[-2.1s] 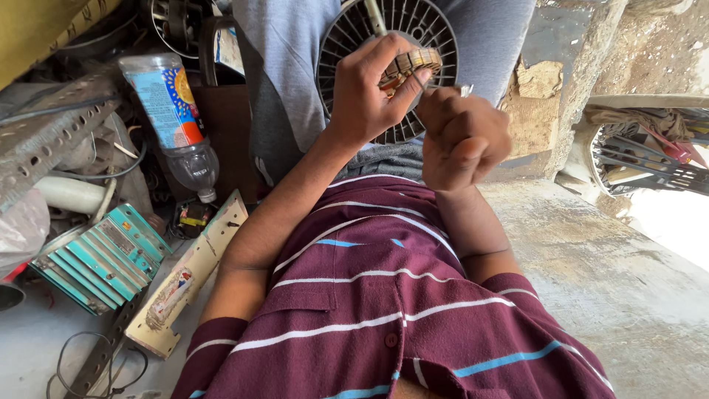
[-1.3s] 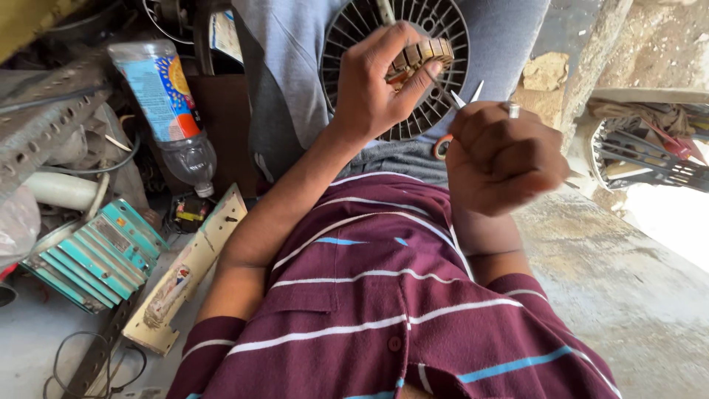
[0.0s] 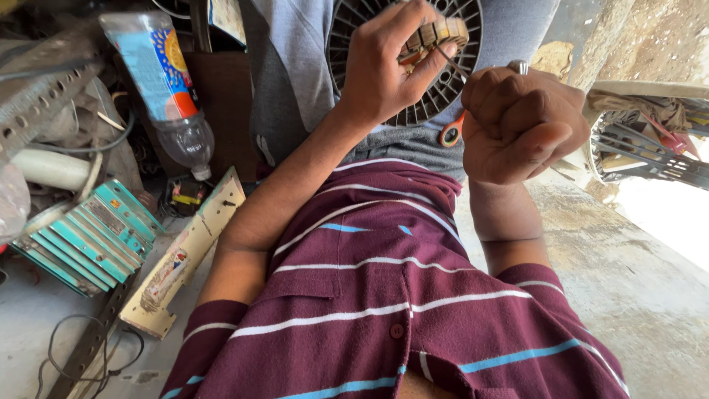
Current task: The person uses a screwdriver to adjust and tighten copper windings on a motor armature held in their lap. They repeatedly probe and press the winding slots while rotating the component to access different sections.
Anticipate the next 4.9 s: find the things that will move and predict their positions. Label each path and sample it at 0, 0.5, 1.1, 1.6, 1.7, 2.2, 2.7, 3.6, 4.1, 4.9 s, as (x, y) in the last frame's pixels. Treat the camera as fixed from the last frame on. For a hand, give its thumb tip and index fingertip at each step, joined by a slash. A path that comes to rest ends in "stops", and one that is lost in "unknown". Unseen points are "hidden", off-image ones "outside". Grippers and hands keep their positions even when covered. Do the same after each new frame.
copper-wound motor armature with shaft: (432, 38) (434, 28) (442, 31) (482, 33) (486, 29) (480, 33) (481, 18) (475, 7) (473, 20) (469, 14)
blue-handled screwdriver: (474, 82) (486, 37) (604, 60) (557, 52) (559, 53) (550, 56) (542, 53) (575, 103) (530, 98) (536, 82)
left hand: (457, 39)/(443, 27) (456, 36)/(442, 10) (469, 61)/outside (478, 93)/(508, 45) (488, 88)/(529, 61) (489, 73)/outside (495, 60)/outside (457, 20)/outside (451, 41)/outside (449, 32)/outside
right hand: (562, 136)/(512, 139) (601, 2)/(553, 38) (595, 12)/(580, 14) (551, 32)/(523, 18) (555, 35)/(532, 21) (538, 33)/(525, 22) (525, 24)/(515, 11) (606, 117)/(583, 113) (551, 116)/(534, 98) (562, 93)/(540, 81)

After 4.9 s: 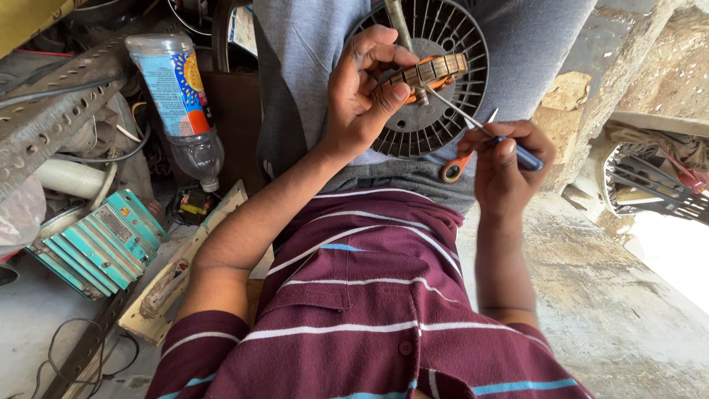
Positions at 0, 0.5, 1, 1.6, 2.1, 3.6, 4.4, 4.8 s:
copper-wound motor armature with shaft: (423, 75) (417, 76) (414, 78) (407, 82) (410, 84) (447, 98) (455, 99) (455, 99)
blue-handled screwdriver: (490, 134) (469, 150) (475, 121) (482, 143) (488, 125) (503, 171) (493, 170) (484, 185)
left hand: (406, 89)/(393, 35) (401, 89)/(396, 45) (401, 93)/(397, 53) (410, 89)/(391, 47) (414, 93)/(395, 49) (454, 139)/(438, 107) (460, 131)/(444, 109) (455, 130)/(443, 108)
right hand: (510, 148)/(494, 132) (472, 148)/(466, 154) (453, 116)/(470, 122) (488, 133)/(476, 145) (484, 110)/(477, 128) (506, 171)/(513, 177) (483, 164)/(485, 164) (490, 187)/(485, 179)

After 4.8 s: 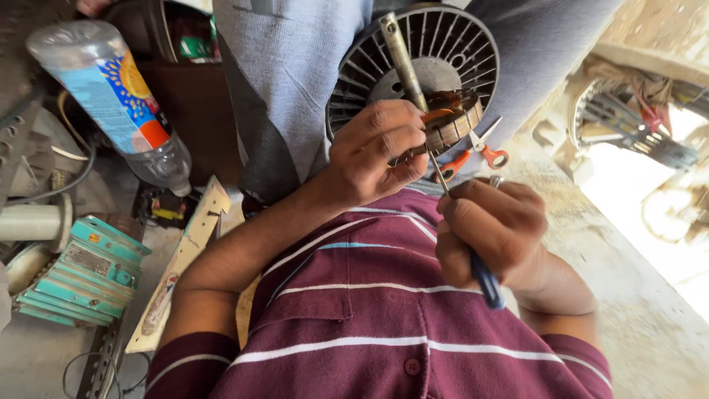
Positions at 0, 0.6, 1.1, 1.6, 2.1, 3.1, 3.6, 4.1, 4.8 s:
copper-wound motor armature with shaft: (436, 125) (428, 123) (415, 124) (423, 118) (427, 110) (430, 110) (417, 117) (408, 114) (394, 115)
blue-handled screwdriver: (459, 222) (476, 203) (512, 195) (501, 178) (565, 221) (439, 206) (411, 202) (414, 204) (454, 156)
left hand: (433, 158)/(422, 135) (437, 137)/(414, 107) (422, 134)/(401, 109) (425, 129)/(410, 111) (429, 123)/(409, 94) (431, 120)/(421, 95) (419, 125)/(407, 107) (405, 120)/(391, 96) (406, 120)/(388, 98)
right hand: (465, 223)/(461, 217) (472, 200)/(477, 193) (499, 197)/(505, 194) (480, 180)/(487, 177) (566, 250)/(524, 192) (410, 223)/(430, 206) (378, 212)/(415, 215) (387, 203)/(414, 196) (437, 130)/(434, 153)

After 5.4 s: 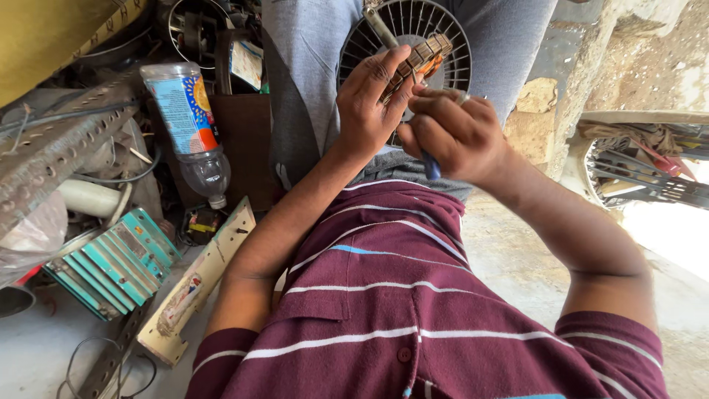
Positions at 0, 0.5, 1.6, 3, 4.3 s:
copper-wound motor armature with shaft: (414, 67) (414, 62) (421, 73) (450, 58) (455, 63)
blue-handled screwdriver: (424, 135) (440, 114) (469, 113) (559, 140) (469, 124)
left hand: (413, 78)/(406, 47) (416, 68)/(400, 30) (424, 84)/(397, 84) (464, 70)/(448, 32) (461, 81)/(448, 53)
right hand: (397, 118)/(428, 130) (415, 91)/(432, 98) (451, 94)/(450, 103) (639, 190)/(559, 162) (456, 179)/(465, 162)

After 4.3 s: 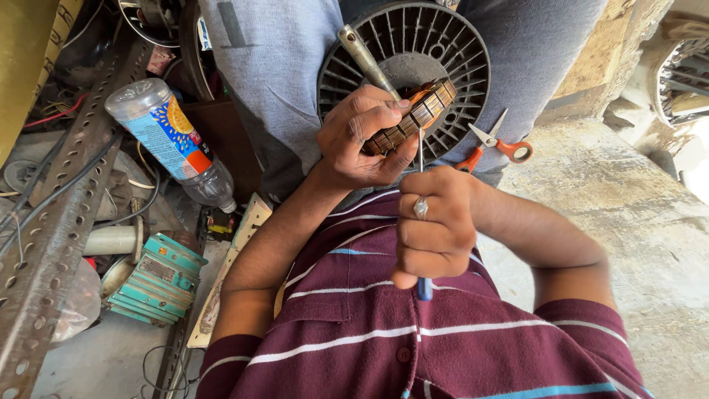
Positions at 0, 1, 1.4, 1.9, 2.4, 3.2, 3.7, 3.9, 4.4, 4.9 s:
copper-wound motor armature with shaft: (408, 117) (400, 114) (356, 144) (356, 157) (369, 154) (388, 151) (411, 129) (412, 132) (399, 134) (391, 131)
blue-handled screwdriver: (422, 199) (469, 166) (419, 147) hidden hidden (578, 177) (561, 185) (546, 213) (467, 224) (432, 215)
left hand: (420, 132)/(395, 112) (430, 140)/(413, 117) (412, 153)/(403, 149) (408, 149)/(401, 140) (405, 150)/(389, 141) (412, 170)/(379, 120) (414, 173)/(387, 133) (421, 173)/(384, 130) (424, 155)/(372, 121) (418, 148)/(376, 120)
right hand: (397, 282)/(421, 239) (472, 138)/(459, 169) (399, 152)/(406, 110) (366, 172)/(375, 147) unknown

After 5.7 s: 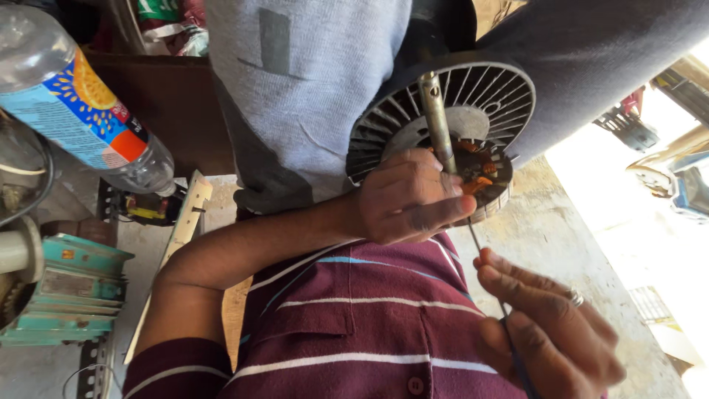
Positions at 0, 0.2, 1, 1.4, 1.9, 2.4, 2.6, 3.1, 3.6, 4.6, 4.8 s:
copper-wound motor armature with shaft: (460, 180) (462, 178) (438, 208) (431, 208) (407, 190) (427, 180) (439, 189) (449, 176) (460, 196) (468, 168) (466, 166)
blue-handled screwdriver: (496, 294) (516, 323) (463, 282) (468, 272) (449, 217) (458, 285) (458, 267) (451, 268) (484, 241) (565, 174) (562, 172)
left hand: (466, 210)/(475, 201) (477, 242)/(484, 225) (465, 256)/(463, 232) (460, 238)/(465, 231) (445, 207)/(448, 212) (446, 214)/(455, 208) (450, 220)/(453, 181) (460, 192)/(473, 174) (478, 206)/(467, 179) (465, 208)/(487, 189) (465, 205)/(486, 187)
right hand: (464, 297)/(501, 291) (475, 323)/(524, 314) (447, 272)/(471, 278) (455, 313)/(486, 304) outside (453, 319)/(452, 284) (438, 267)/(448, 259) (428, 287)/(438, 297) (694, 208)/(680, 174) (644, 162)/(587, 181) (628, 164)/(585, 168)

